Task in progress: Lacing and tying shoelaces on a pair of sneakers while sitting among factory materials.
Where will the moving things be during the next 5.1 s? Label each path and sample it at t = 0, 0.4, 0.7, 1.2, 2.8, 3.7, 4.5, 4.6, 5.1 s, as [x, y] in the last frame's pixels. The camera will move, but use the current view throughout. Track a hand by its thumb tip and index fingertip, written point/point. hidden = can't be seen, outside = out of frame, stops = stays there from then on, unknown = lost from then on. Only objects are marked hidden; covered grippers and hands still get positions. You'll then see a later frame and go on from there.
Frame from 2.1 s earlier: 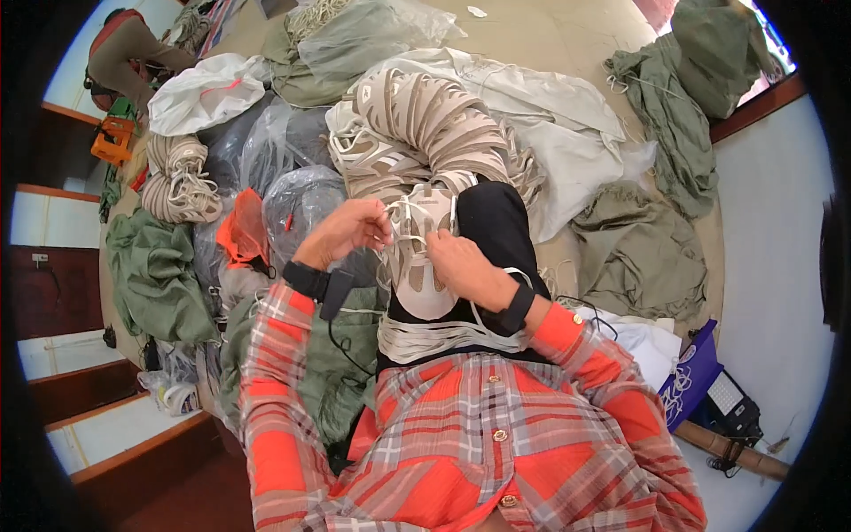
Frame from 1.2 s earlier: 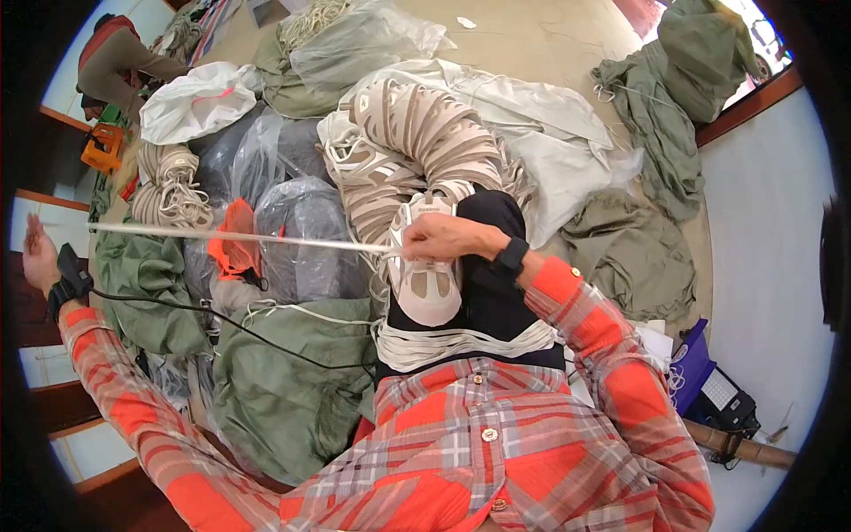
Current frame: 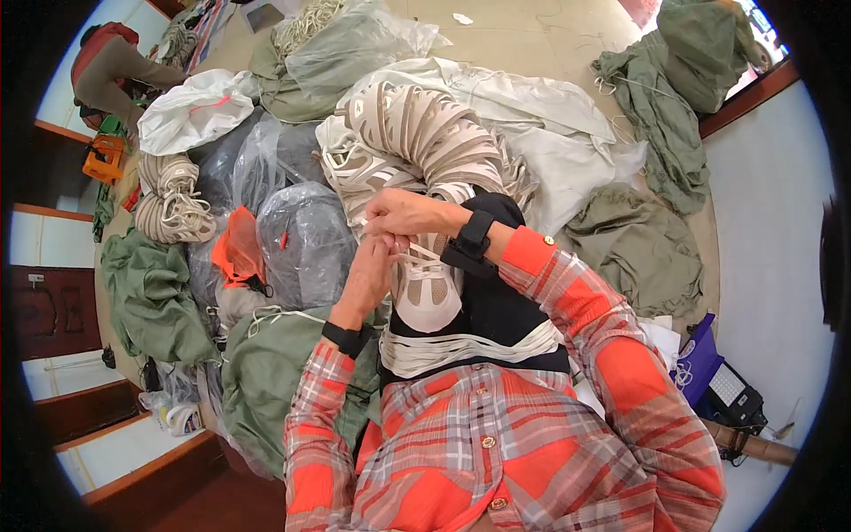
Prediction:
white flat shoelace: [412, 255] [402, 252] [338, 253] [284, 332] [408, 262] [417, 249] [444, 246] [440, 247] [446, 243]
left hand: [398, 256]/[393, 245] [368, 238]/[378, 240] [203, 242]/[213, 236] [126, 340]/[130, 333] [395, 253]/[389, 256] [290, 258]/[306, 248] [378, 251]/[380, 233] [389, 249]/[393, 232] [411, 262]/[408, 238]
right hand: [373, 230]/[384, 235] [368, 225]/[371, 223] [389, 262]/[396, 262] [420, 313]/[420, 306] [421, 258]/[412, 254] [571, 175]/[567, 179] [678, 213]/[673, 216] [694, 217]/[690, 219] [523, 199]/[517, 192]

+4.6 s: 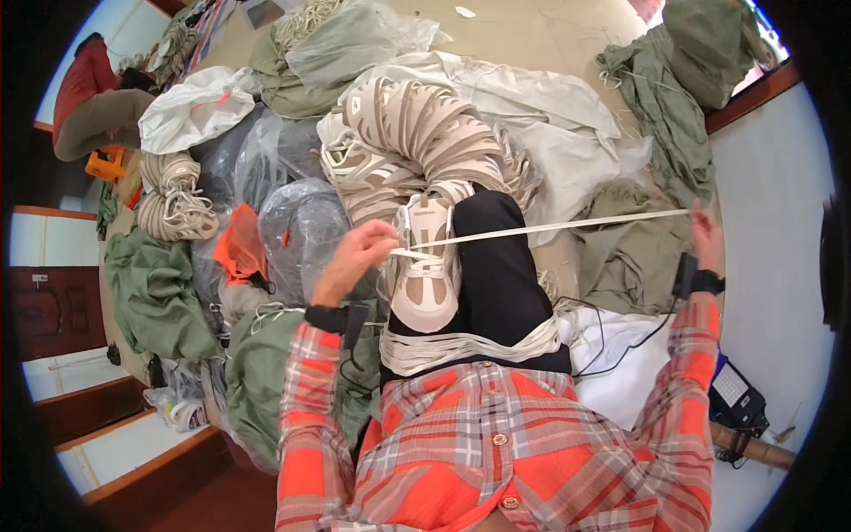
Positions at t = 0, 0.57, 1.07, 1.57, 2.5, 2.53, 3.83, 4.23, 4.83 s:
beige sneaker upper: [424, 263] [434, 258] [433, 261] [431, 272] [428, 260] [426, 259] [436, 257] [428, 260] [442, 255]
white flat shoelace: [445, 242] [450, 239] [448, 240] [451, 250] [428, 234] [427, 233] [357, 213] [418, 232] [473, 223]
left hand: [392, 245]/[396, 227] [415, 257]/[412, 233] [443, 230]/[449, 240] [442, 242]/[454, 243] [375, 210]/[372, 206] [377, 216]/[374, 214] [94, 190]/[99, 177] [407, 201]/[412, 188] [418, 210]/[421, 196]
right hand: [706, 216]/[702, 217] [529, 194]/[523, 187] [464, 236]/[467, 237] [467, 248]/[463, 240] [460, 242]/[458, 233] [457, 241]/[454, 231] [432, 219]/[427, 220] [335, 112]/[334, 127] [718, 10]/outside

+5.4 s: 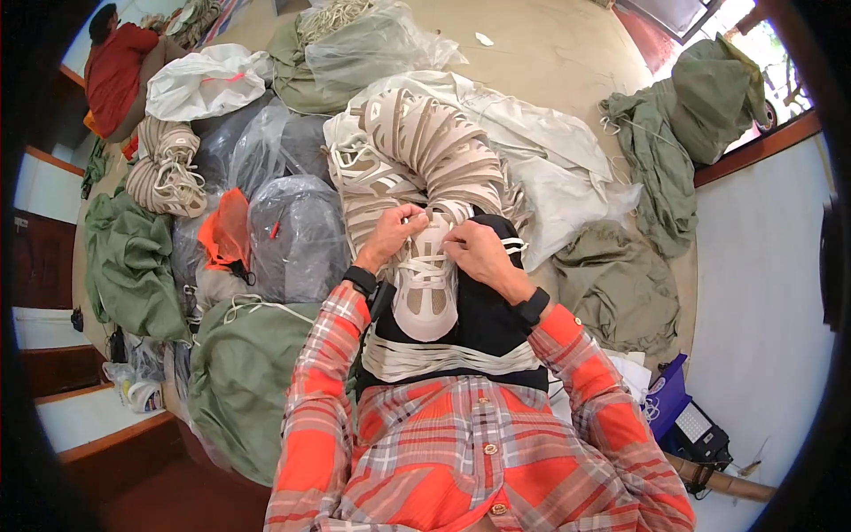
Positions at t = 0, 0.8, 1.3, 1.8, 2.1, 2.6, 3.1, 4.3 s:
left hand: [426, 220]/[426, 219] [428, 220]/[428, 219] [428, 221]/[428, 219] [402, 213]/[411, 209] [375, 223]/[386, 221] [424, 250]/[416, 243] [418, 247]/[414, 242] [408, 252]/[403, 245]
right hand: [447, 244]/[449, 242] [442, 254]/[442, 248] [444, 251]/[445, 243] [433, 250]/[436, 243] [421, 249]/[416, 238] [387, 387]/[380, 373] [456, 232]/[457, 226] [470, 269]/[472, 283]

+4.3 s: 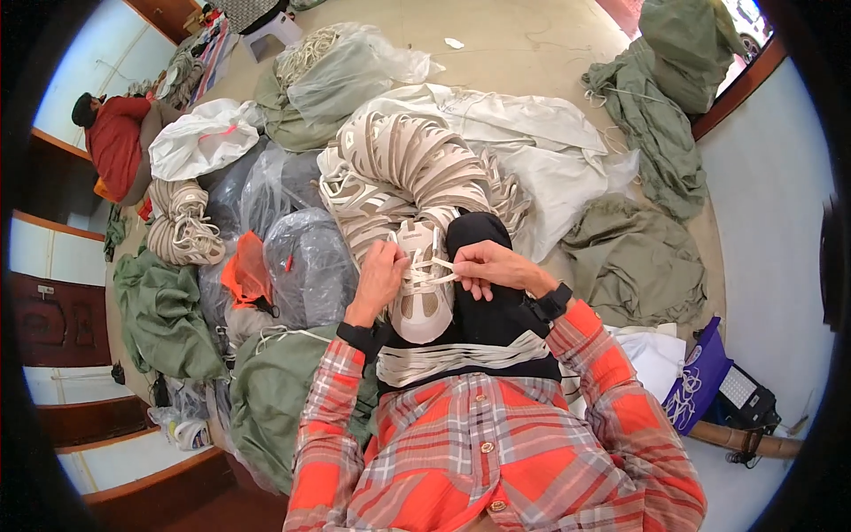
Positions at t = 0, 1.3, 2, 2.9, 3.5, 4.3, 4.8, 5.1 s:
beige sneaker upper: [422, 282] [409, 273] [409, 273] [417, 288] [415, 286] [403, 282] [403, 282] [413, 280]
white flat shoelace: [429, 274] [336, 316] [388, 274] [410, 270] [407, 264] [406, 260] [434, 238] [456, 240]
left hand: [402, 260]/[395, 254] [247, 291]/[252, 289] [370, 243]/[370, 252] [397, 261]/[394, 271] [395, 252]/[390, 265] [322, 267]/[333, 267] [367, 256]/[373, 242] [380, 253]/[395, 243]
right hand: [455, 266]/[461, 280] [354, 323]/[364, 321] [403, 370]/[398, 362] [406, 257]/[404, 260] [406, 254]/[408, 256] [482, 203]/[482, 203] [605, 164]/[602, 163] [676, 172]/[672, 166]

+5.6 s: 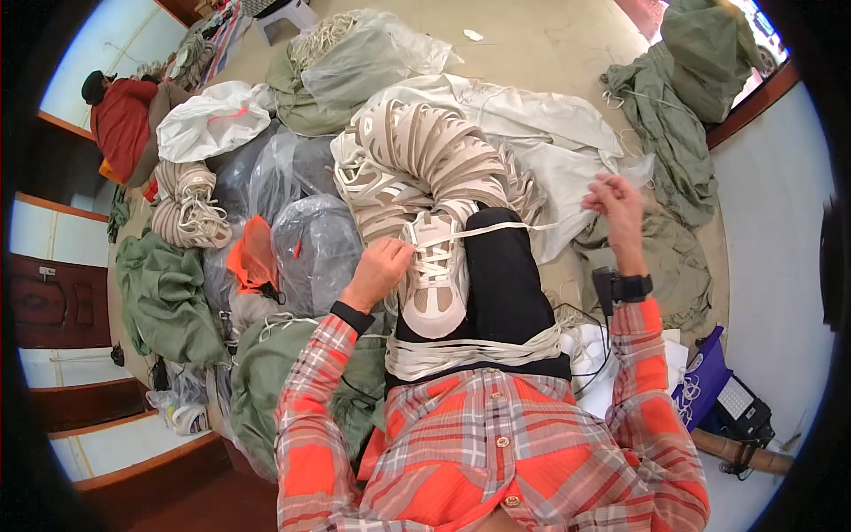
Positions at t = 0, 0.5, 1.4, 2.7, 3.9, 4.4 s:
white flat shoelace: [455, 237] [436, 260] stops
left hand: [406, 257]/[409, 249] [414, 267]/[413, 262] [422, 269]/[423, 259] [396, 254]/[396, 262] [417, 255]/[414, 252] [416, 259]/[409, 253]
right hand: [596, 185]/[594, 178] [473, 251]/[464, 239] [460, 243]/[462, 242] [478, 236]/[477, 237] [464, 235]/[457, 227] [450, 244]/[446, 231]

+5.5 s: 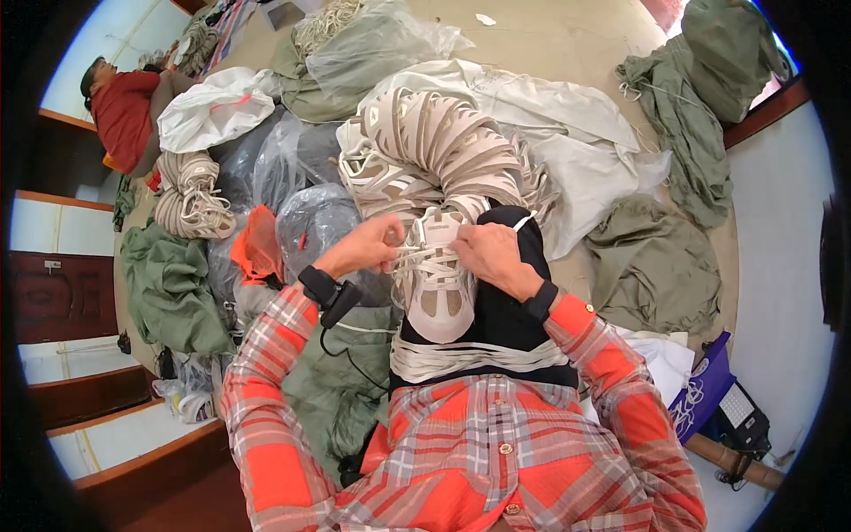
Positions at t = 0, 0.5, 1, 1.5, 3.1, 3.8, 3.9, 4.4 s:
white flat shoelace: [431, 255] [453, 236] [436, 250] [449, 246] [483, 232] [544, 268] [539, 284] [475, 300]
left hand: [398, 249]/[403, 252] [400, 243]/[414, 234] [423, 238]/[422, 228] [451, 226]/[431, 214] [425, 222]/[424, 213] [512, 277]/[509, 273] [522, 297]/[521, 290] [540, 345]/[530, 340]
right hand: [455, 250]/[464, 248] [526, 211]/[531, 212] [438, 225]/[441, 216] [471, 223]/[457, 208] [630, 191]/[634, 190] [697, 250]/[699, 245] [674, 248]/[674, 246] [576, 217]/[578, 218]

